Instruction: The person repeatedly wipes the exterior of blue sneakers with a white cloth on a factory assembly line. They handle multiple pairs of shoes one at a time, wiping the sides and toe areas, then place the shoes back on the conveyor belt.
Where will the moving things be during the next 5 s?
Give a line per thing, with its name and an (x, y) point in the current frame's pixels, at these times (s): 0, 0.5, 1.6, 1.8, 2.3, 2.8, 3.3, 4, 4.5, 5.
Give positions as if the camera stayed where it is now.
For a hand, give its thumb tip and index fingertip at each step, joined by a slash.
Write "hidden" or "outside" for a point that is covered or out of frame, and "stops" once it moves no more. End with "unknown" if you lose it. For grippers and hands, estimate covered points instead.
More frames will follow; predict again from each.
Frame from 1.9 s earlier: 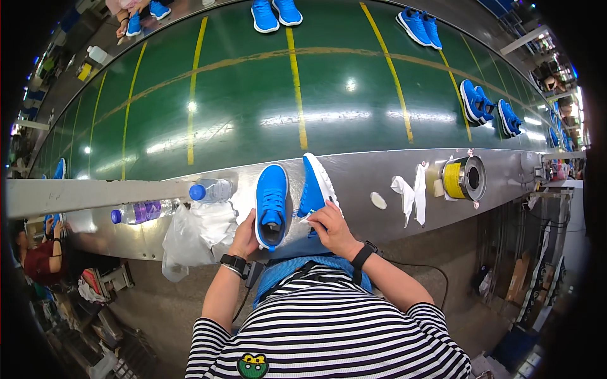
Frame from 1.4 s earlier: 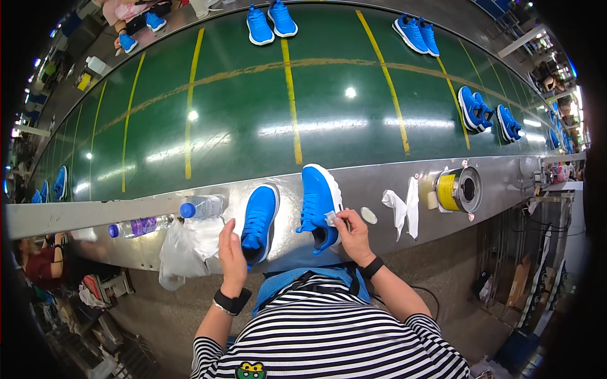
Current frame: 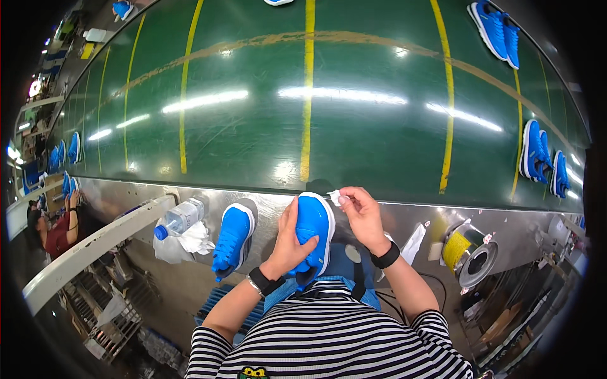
blue sneaker with white sole: (233, 239) (233, 239) (233, 239) (233, 239) (233, 239) (233, 239) (233, 239) (233, 239) (233, 239) (249, 221)
blue sneaker with white sole: (312, 235) (316, 227) (318, 230) (317, 235) (317, 237) (317, 243) (316, 245) (293, 238) (286, 250) (277, 252)
small white cloth: (335, 197) (306, 197) (351, 224) (344, 231) (353, 222) (344, 192) (305, 230) (382, 213) (366, 230) (366, 230)
left hand: (315, 239)/(294, 198) (322, 239)/(301, 200) (306, 232)/(296, 214) (304, 241)/(312, 236) (293, 256)/(302, 235) (298, 259)/(301, 235) (301, 258)/(304, 235) (269, 248)/(288, 240) (270, 260)/(285, 250) (237, 235)/(242, 221)
right hand: (342, 199)/(340, 193) (314, 190)/(311, 189) (354, 229)/(351, 227) (349, 234)/(345, 229) (352, 230)/(351, 227) (346, 200)/(347, 196) (314, 232)/(314, 230) (385, 219)/(386, 212) (287, 286)/(291, 272) (281, 278)/(283, 266)

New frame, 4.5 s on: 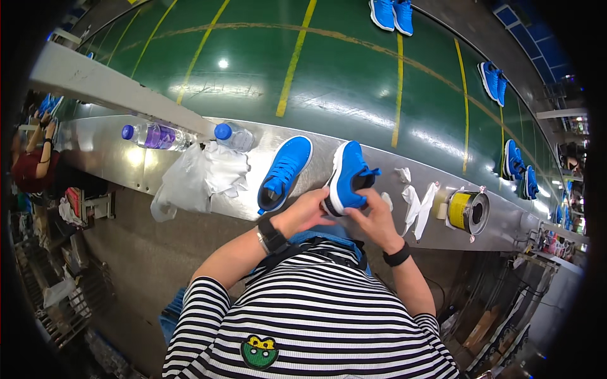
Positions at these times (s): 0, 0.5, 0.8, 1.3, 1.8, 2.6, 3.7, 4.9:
blue sneaker with white sole: (285, 173) (291, 169) (305, 149) (312, 151) (312, 153) (431, 111) (461, 124) (461, 124)
blue sneaker with white sole: (348, 178) (340, 179) (351, 165) (355, 159) (347, 160) (454, 120) (477, 136) (477, 136)
blue sneaker with white sole: hidden hidden hidden hidden hidden hidden (53, 121) (59, 90)
blue sneaker with white sole: hidden hidden hidden hidden hidden hidden (58, 114) (72, 84)
left hand: (327, 192)/(334, 191) (275, 182)/(280, 171) (299, 145)/(297, 162) (313, 138)/(309, 159) (312, 183)/(301, 169) (289, 226)/(283, 223) (157, 257)/(157, 250) (94, 96)/(96, 86)
right hand: (348, 214)/(355, 196) (337, 210)/(341, 196) (357, 182)/(362, 168) (356, 186)/(363, 172) (323, 211)/(320, 188) (438, 133)/(447, 119) (141, 41)/(176, 28) (104, 151)/(108, 148)

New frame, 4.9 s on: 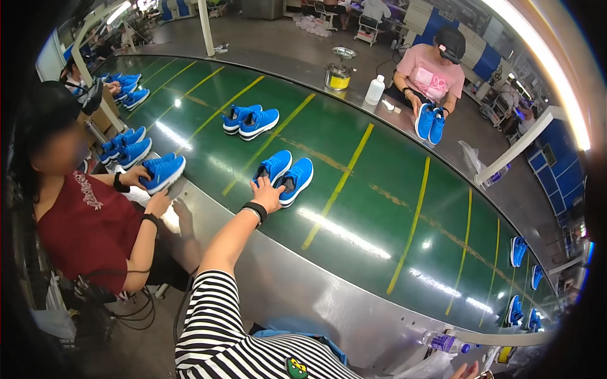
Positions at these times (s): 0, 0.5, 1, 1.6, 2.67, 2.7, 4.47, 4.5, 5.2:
blue sneaker with white sole: (273, 169) (300, 197) outside hidden (515, 367) (515, 365) (502, 352) stops
blue sneaker with white sole: (295, 181) (317, 214) outside outside (490, 358) (491, 356) (481, 349) stops
left hand: (278, 205)/(282, 188) (292, 241)/(294, 227) outside/(362, 378) outside (469, 365)/(472, 356) (469, 365)/(472, 356) (457, 357)/(458, 352) (458, 358)/(459, 353) (470, 369)/(466, 370)
right hand: (465, 362)/(474, 360) (438, 375)/(447, 370) outside unknown

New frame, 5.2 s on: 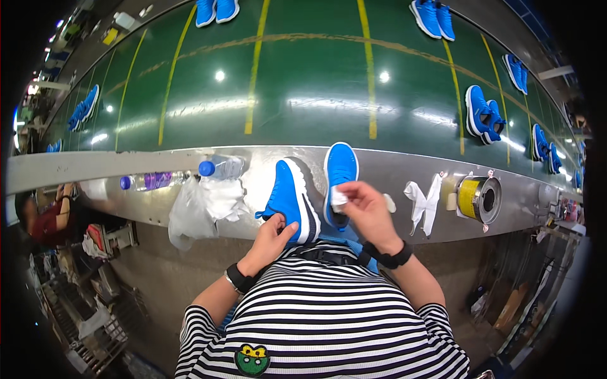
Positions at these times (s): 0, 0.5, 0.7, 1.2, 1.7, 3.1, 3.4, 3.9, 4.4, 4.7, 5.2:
blue sneaker with white sole: (292, 201) (289, 202) (291, 203) (289, 201) (290, 203) (289, 203) (290, 203) (289, 203) (285, 200) (281, 185) (292, 183)
small white cloth: (339, 197) (304, 202) (304, 205) (305, 196) (302, 210) (299, 169) (289, 160) (292, 168) (354, 176) (391, 182) (404, 176)
left hand: (295, 228)/(286, 228) (299, 232)/(288, 237) (299, 234)/(289, 238) (298, 232)/(288, 237) (298, 235)/(285, 241) (295, 235)/(281, 241) (295, 235)/(281, 242) (294, 237)/(280, 243) (292, 229)/(279, 234) (289, 217)/(276, 222) (302, 216)/(292, 219)
right hand: (341, 201)/(338, 192) (303, 210)/(310, 209) (304, 209)/(311, 209) (305, 198)/(307, 195) (305, 211)/(305, 210) (302, 172)/(301, 169) (291, 160)/(290, 158) (298, 169)/(296, 168) (308, 230)/(306, 226) (392, 184)/(391, 180) (402, 188)/(405, 178)

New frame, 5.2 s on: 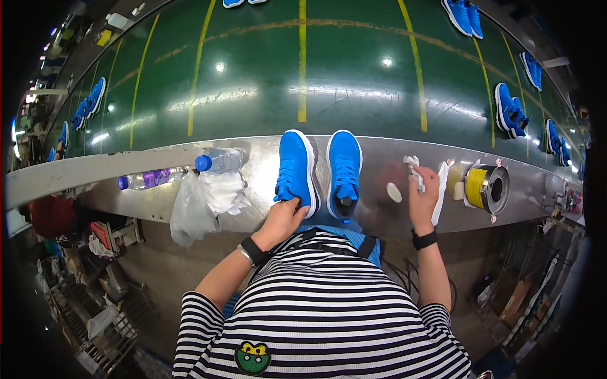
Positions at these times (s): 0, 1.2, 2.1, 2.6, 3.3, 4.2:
blue sneaker with white sole: (296, 173) (288, 181) (287, 194) (282, 194) (275, 189) (283, 173)
off-white oval eraser: (394, 192) (394, 192) (319, 210) (310, 201) (302, 209) (400, 187)
left hand: (307, 208)/(296, 211) (288, 194)/(280, 209) (295, 210)/(295, 200) (298, 215)/(297, 204) (287, 208)/(288, 199) (285, 191)/(285, 196)
right hand: (410, 178)/(414, 168) (333, 213)/(333, 206) (323, 215)/(330, 222) (309, 206)/(316, 213) (301, 209)/(312, 220) (398, 190)/(404, 184)

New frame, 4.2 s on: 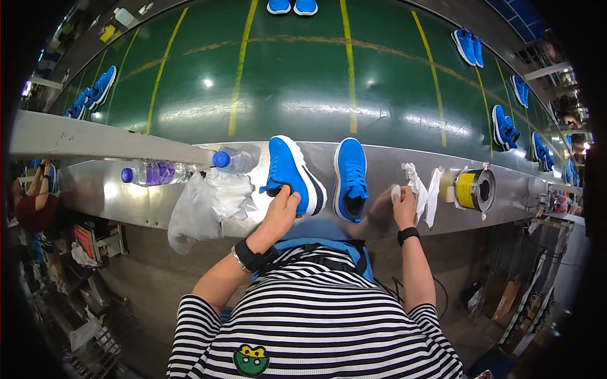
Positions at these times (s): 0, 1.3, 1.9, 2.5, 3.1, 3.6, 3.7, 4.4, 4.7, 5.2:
blue sneaker with white sole: (294, 176) (301, 175) (295, 181) (291, 182) (290, 182) (293, 184) (292, 183) (319, 171) (313, 175) (311, 174)
small white cloth: (408, 169) (408, 169) (330, 233) (314, 212) (317, 202) (320, 213) (314, 210) (412, 186) (406, 181) (406, 181)
left hand: (297, 193)/(295, 199) (318, 201)/(309, 204) (312, 205)/(301, 210) (309, 206)/(299, 210) (308, 205)/(299, 209) (309, 204)/(298, 208) (308, 203)/(297, 208) (327, 210)/(317, 204) (321, 216)/(315, 209) (309, 201)/(303, 184)
right hand: (394, 195)/(400, 189) (410, 177)/(411, 172) (334, 233)/(334, 227) (317, 215)/(318, 215) (320, 208)/(320, 208) (322, 218)/(322, 213) (317, 218)/(317, 214) (409, 197)/(414, 188) (364, 205)/(374, 185) (358, 196)/(366, 172)

